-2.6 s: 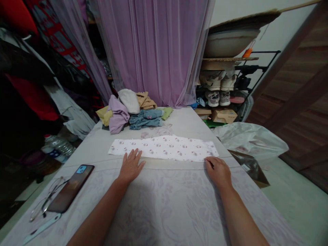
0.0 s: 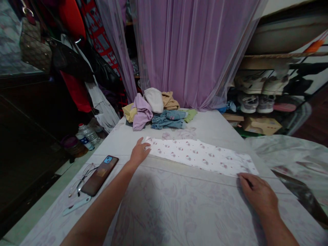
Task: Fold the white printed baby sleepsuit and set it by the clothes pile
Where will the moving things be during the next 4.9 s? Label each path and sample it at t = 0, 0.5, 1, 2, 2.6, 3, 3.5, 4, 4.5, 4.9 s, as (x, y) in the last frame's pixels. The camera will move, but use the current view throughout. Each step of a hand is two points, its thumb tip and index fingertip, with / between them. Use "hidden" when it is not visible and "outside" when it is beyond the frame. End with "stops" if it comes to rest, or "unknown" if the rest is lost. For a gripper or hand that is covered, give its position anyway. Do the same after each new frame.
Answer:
left hand: (149, 149)/(149, 146) (137, 145)/(138, 136) (143, 138)/(138, 143) (138, 141)/(135, 137) (147, 150)/(148, 145) (148, 152)/(149, 145) (149, 153)/(149, 145) stops
right hand: (240, 178)/(238, 176) (241, 178)/(237, 176) (239, 177)/(237, 174) (218, 162)/(218, 155) (218, 162)/(218, 155) (218, 162)/(218, 155) (218, 162)/(216, 154) (165, 161)/(164, 159) (165, 160)/(164, 161) (163, 160)/(162, 158)

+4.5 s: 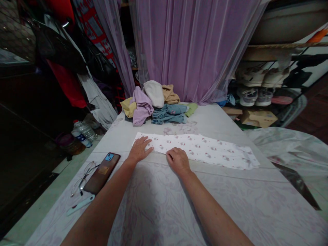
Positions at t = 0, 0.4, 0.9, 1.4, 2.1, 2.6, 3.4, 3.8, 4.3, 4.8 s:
white printed baby sleepsuit: (192, 147) (192, 146) (190, 147) (192, 147) (187, 147) (188, 146) (180, 146) stops
left hand: (152, 149)/(151, 141) (152, 150)/(151, 141) (153, 151)/(151, 139) (143, 140)/(142, 136) (139, 139)/(137, 139) (140, 135)/(138, 134) (128, 141)/(124, 138) (151, 145)/(147, 137) (152, 146)/(148, 137) (152, 146)/(152, 141)
right hand: (168, 155)/(167, 157) (167, 156)/(165, 154) (169, 166)/(169, 154) (228, 158)/(228, 150) (238, 150)/(243, 149) (239, 141)/(243, 143) unknown

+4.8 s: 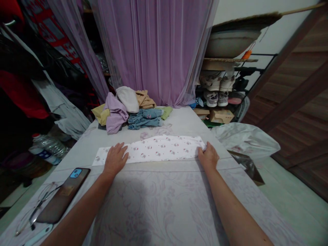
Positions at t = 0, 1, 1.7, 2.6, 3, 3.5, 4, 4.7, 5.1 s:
left hand: (127, 154)/(127, 148) (185, 156)/(185, 157) (189, 162)/(190, 151) (182, 161)/(181, 153) (158, 164)/(159, 157) (152, 160)/(154, 162) (153, 161)/(154, 159) (152, 170)/(152, 158) (148, 169)/(146, 156)
right hand: (199, 147)/(205, 142) (202, 146)/(204, 147) (199, 145)/(202, 144) (190, 151)/(187, 144) (189, 152)/(185, 147) (177, 157)/(175, 159) (177, 159)/(176, 160) (165, 169)/(163, 158) (172, 167)/(173, 156)

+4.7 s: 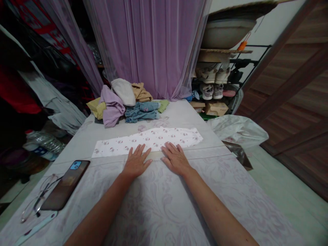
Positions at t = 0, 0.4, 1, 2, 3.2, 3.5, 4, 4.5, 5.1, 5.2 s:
white printed baby sleepsuit: (151, 139) (151, 139) (151, 139) (151, 139) (151, 142) (152, 140) (157, 142) (155, 142) stops
left hand: (150, 160)/(150, 149) (147, 159)/(144, 147) (122, 159)/(118, 149) (93, 156)/(95, 157) (103, 141)/(101, 146) (106, 144)/(105, 146) (108, 145)/(107, 144) (98, 142)/(97, 143) (114, 147)/(114, 141) (116, 148)/(115, 141)
right hand: (162, 158)/(161, 149) (169, 156)/(170, 147) (187, 152)/(189, 144) (154, 159)/(152, 150) (123, 165)/(123, 156) (148, 148)/(147, 142) (185, 138)/(185, 134) (183, 138)/(184, 134) (154, 142)/(152, 136) (152, 141)/(150, 135)

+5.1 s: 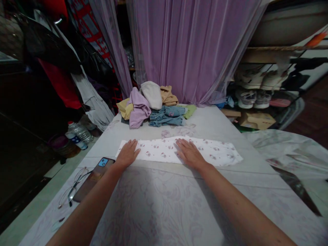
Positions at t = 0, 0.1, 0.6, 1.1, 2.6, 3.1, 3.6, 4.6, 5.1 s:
right hand: (180, 151)/(177, 143) (177, 149)/(175, 142) (188, 135)/(181, 132) (188, 141)/(185, 143) (187, 139)/(186, 140) (187, 136)/(187, 135) (186, 135)/(186, 134) (189, 140)/(187, 140) (187, 134)/(187, 137)

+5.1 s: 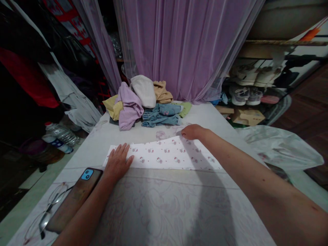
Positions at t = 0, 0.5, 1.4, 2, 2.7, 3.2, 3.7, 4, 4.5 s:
left hand: (132, 156)/(129, 146) (131, 156)/(128, 146) (131, 155)/(128, 146) (130, 155)/(128, 145) (195, 165)/(193, 153) (214, 140)/(212, 135) (224, 131)/(221, 133) (223, 135)/(221, 135) (224, 162)/(224, 158)
right hand: (183, 135)/(183, 138) (170, 145)/(168, 138) (194, 140)/(194, 139) (219, 143)/(218, 138) (235, 147)/(232, 142) (227, 129)/(226, 128) unknown

